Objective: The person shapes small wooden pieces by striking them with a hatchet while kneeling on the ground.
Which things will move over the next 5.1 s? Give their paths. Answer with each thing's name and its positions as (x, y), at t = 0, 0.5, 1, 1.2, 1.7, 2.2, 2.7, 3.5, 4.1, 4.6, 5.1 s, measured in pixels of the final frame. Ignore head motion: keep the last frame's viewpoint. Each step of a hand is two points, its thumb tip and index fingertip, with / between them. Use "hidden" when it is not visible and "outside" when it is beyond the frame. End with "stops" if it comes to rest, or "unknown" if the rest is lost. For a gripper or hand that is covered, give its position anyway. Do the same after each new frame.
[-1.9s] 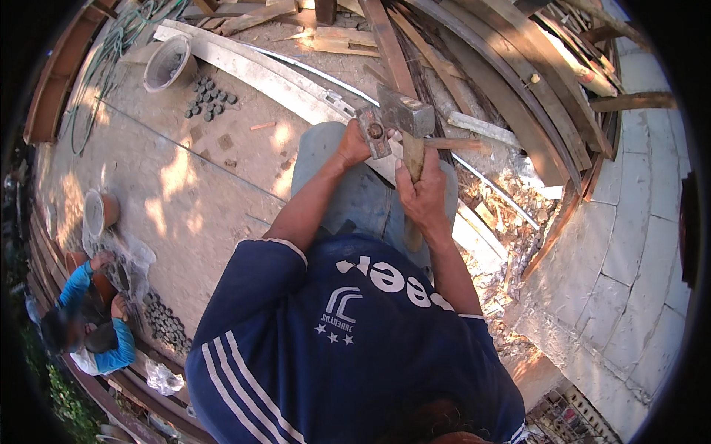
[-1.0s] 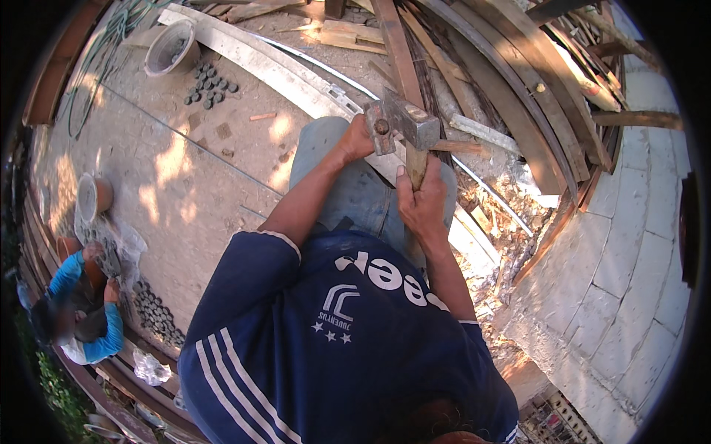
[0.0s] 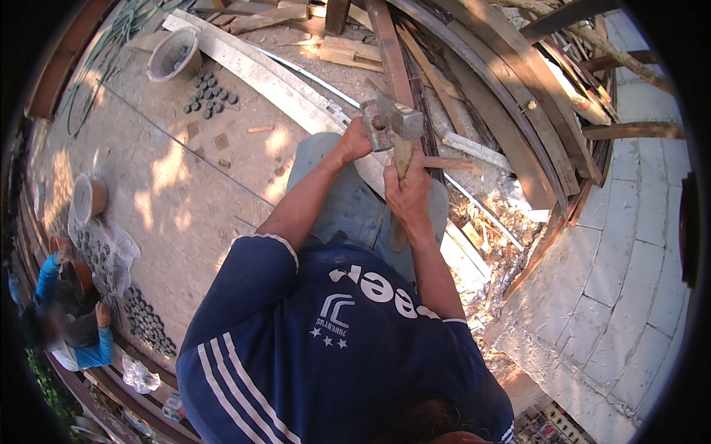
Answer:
hatchet with wooden handle: (402, 150) (400, 148) (403, 150) (405, 144) (410, 126) (408, 121) (401, 141) (402, 150) (454, 194) (455, 241) hidden
short sledgehammer: (377, 127) (373, 125) (376, 128) (377, 122) (379, 95) (373, 88) (372, 121) (377, 127) (386, 172) (385, 198) (398, 190)
left hand: (391, 134)/(392, 123) (389, 135)/(390, 123) (391, 135)/(392, 125) (396, 133)/(395, 116) (396, 113)/(394, 102) (392, 104)/(390, 97) (393, 120)/(392, 114) (392, 134)/(393, 125) (396, 168)/(398, 157) (376, 200)/(385, 194) (374, 198)/(384, 194)
right hand: (391, 162)/(404, 149) (390, 161)/(402, 148) (391, 162)/(405, 149) (393, 156)/(406, 145) (393, 141)/(409, 127) (388, 132)/(405, 120) (390, 150)/(403, 142) (391, 158)/(404, 149) (436, 211)/(447, 200) (446, 252)/(452, 254) (419, 252)/(411, 247)

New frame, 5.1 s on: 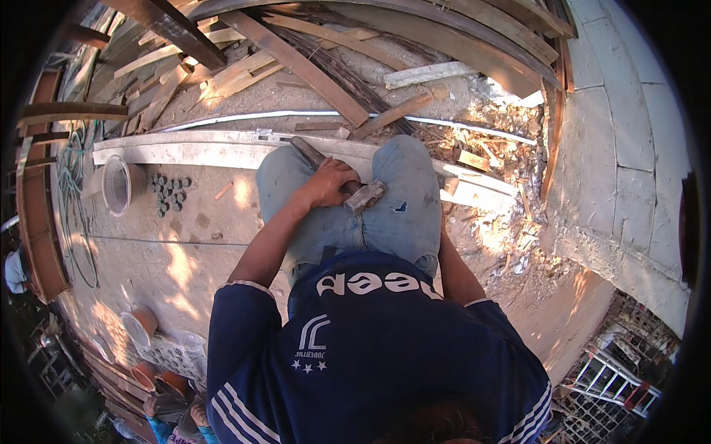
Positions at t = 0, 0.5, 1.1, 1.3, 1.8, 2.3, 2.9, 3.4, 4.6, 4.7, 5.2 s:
hatchet with wooden handle: hidden hidden (437, 190) (447, 185) (447, 185) (439, 187) (434, 189) (473, 214) (472, 196) (474, 193) (506, 210)
short sledgehammer: (351, 188) (368, 183) stops
short reddish wooden slat: (391, 115) (399, 112) (368, 85) (357, 88) (406, 110) (404, 168) (416, 112) (460, 151) (444, 153) stops
left hand: (348, 192)/(355, 182) (383, 121)/(381, 111) (374, 86)/(373, 84) (358, 85)/(361, 82) (331, 108)/(315, 129) (394, 148)/(416, 128) (423, 112)/(425, 101) (469, 153)/(471, 144) (451, 168)/(449, 160) stops
right hand: (432, 203)/(423, 202) (425, 213)/(416, 213) (428, 204)/(421, 204) (453, 167)/(455, 164) (419, 136)/(401, 145) (426, 143)/(395, 165) (413, 196)/(416, 197) (464, 219)/(467, 214) (463, 208)/(472, 209) (464, 208)/(473, 209) (493, 211)/(503, 210)

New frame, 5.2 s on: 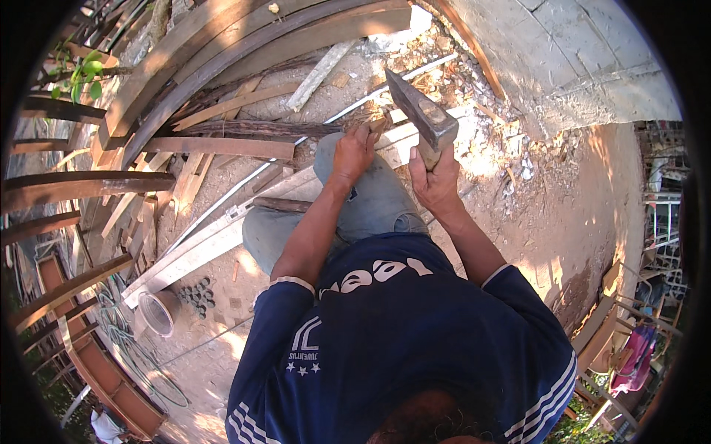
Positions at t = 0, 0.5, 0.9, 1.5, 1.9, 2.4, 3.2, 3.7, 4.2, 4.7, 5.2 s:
hatchet with wooden handle: (429, 139) (404, 154) (407, 165) (415, 136) (399, 134) (403, 130) (409, 146) (401, 141) (403, 137) (409, 128) (416, 129)
short reddish wooden slat: (369, 125) (360, 131) (359, 137) (376, 145) (376, 145) (376, 144) (380, 144) (377, 143) (378, 141) stops
left hand: (373, 134)/(369, 128) (358, 138)/(355, 134) (349, 136)/(345, 130) (370, 156)/(357, 152) (366, 158)/(354, 155) (366, 158)/(353, 157) (374, 152)/(363, 148) (367, 161)/(353, 160) (373, 160)/(363, 156) (368, 155)/(355, 153) (375, 151)/(365, 148)
right hand: (412, 150)/(426, 141) (404, 167)/(414, 162) (408, 181)/(416, 175) (401, 146)/(410, 139) (395, 148)/(403, 139) (398, 144)/(407, 140) (405, 159)/(413, 159) (399, 155)/(409, 149) (400, 153)/(409, 148) (401, 143)/(411, 139) (405, 140)/(413, 137)

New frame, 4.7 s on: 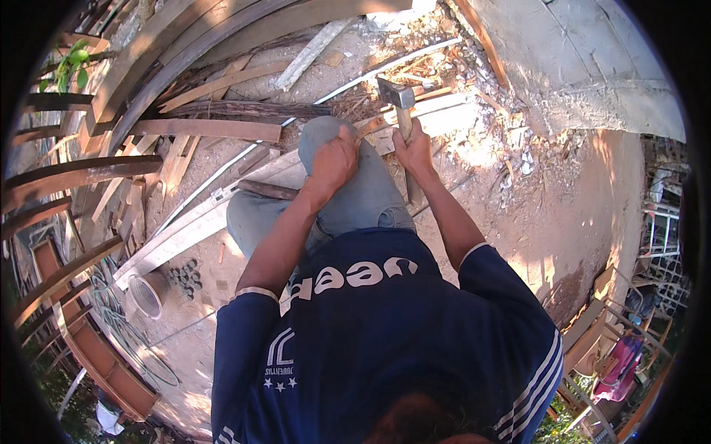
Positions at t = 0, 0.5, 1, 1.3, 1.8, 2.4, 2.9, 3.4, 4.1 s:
hatchet with wooden handle: (403, 117) (411, 117) (394, 133) (401, 122) (399, 123) (390, 137) (393, 134) (393, 132) (394, 138)
left hand: (356, 143)/(343, 141) (364, 140)/(353, 137) (366, 136)/(357, 131) (364, 138)/(352, 134) (363, 136)/(351, 132) (360, 145)/(352, 140) (361, 150)/(350, 148) (360, 157)/(351, 154) (351, 153)/(359, 141)
right hand: (393, 132)/(404, 128) (398, 129)/(407, 126) (393, 142)/(403, 137) (390, 135)/(401, 134) (392, 135)/(402, 130) (386, 151)/(395, 145) (389, 149)/(396, 146) (388, 147)/(395, 144) (390, 153)/(398, 150)

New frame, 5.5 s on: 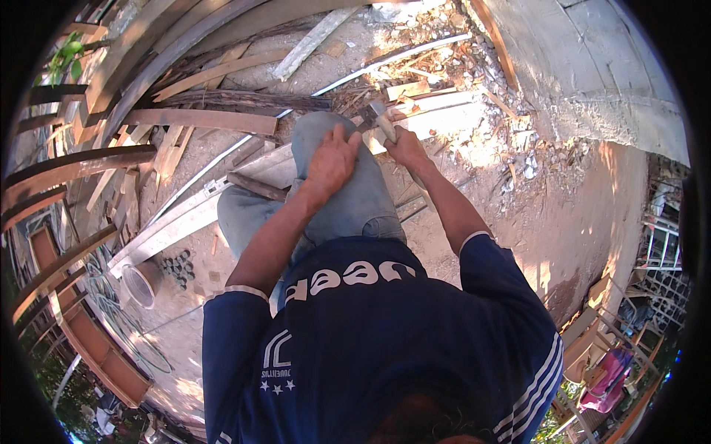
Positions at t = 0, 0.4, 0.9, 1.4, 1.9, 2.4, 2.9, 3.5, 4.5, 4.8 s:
left hand: (348, 150)/(352, 139) (349, 149)/(353, 139) (346, 148)/(349, 137) (350, 150)/(356, 138) (342, 135)/(344, 125) (349, 135)/(343, 132) (348, 139)/(344, 134) (348, 134)/(345, 131) (355, 143)/(352, 139) (350, 139)/(347, 137)
right hand: (385, 140)/(391, 133) (390, 145)/(396, 138) (389, 141)/(393, 134) (385, 138)/(391, 128) (381, 146)/(387, 138) (391, 162)/(394, 154) (383, 154)/(392, 149) (385, 141)/(396, 136) (380, 153)/(389, 149) (385, 139)/(396, 135)

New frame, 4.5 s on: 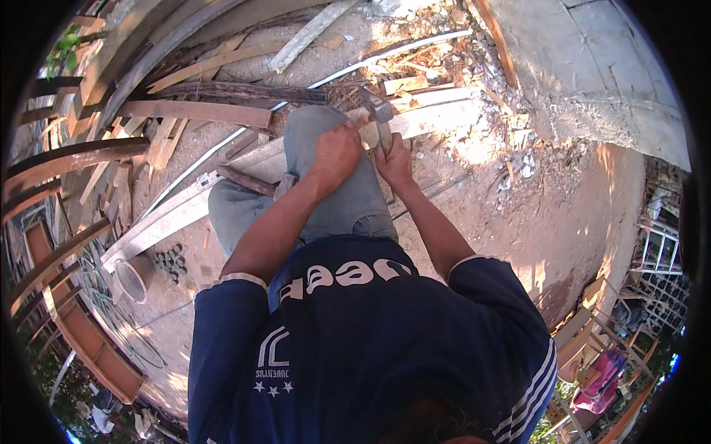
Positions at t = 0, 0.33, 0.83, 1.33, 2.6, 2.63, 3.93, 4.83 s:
hatchet with wooden handle: (383, 129) (389, 110) (384, 127) (389, 118) (387, 136) (388, 132) (379, 129) (394, 121)
short reddish wooden slat: (360, 120) (362, 114) (359, 117) (363, 114) (358, 120) (356, 116) (354, 110) (376, 95)
left hand: (352, 136)/(348, 132) (346, 131)/(343, 130) (350, 126)/(347, 123) (349, 132)/(346, 129) (351, 124)/(344, 119) (349, 121)/(342, 117) (345, 115)/(339, 119) (364, 105)/(357, 85)
right hand: (377, 148)/(386, 144) (382, 133)/(393, 129) (382, 145)/(393, 141) (382, 142)/(393, 138) (380, 149)/(381, 147) (382, 148)/(383, 147) (376, 148)/(386, 142) (388, 141)/(394, 134)

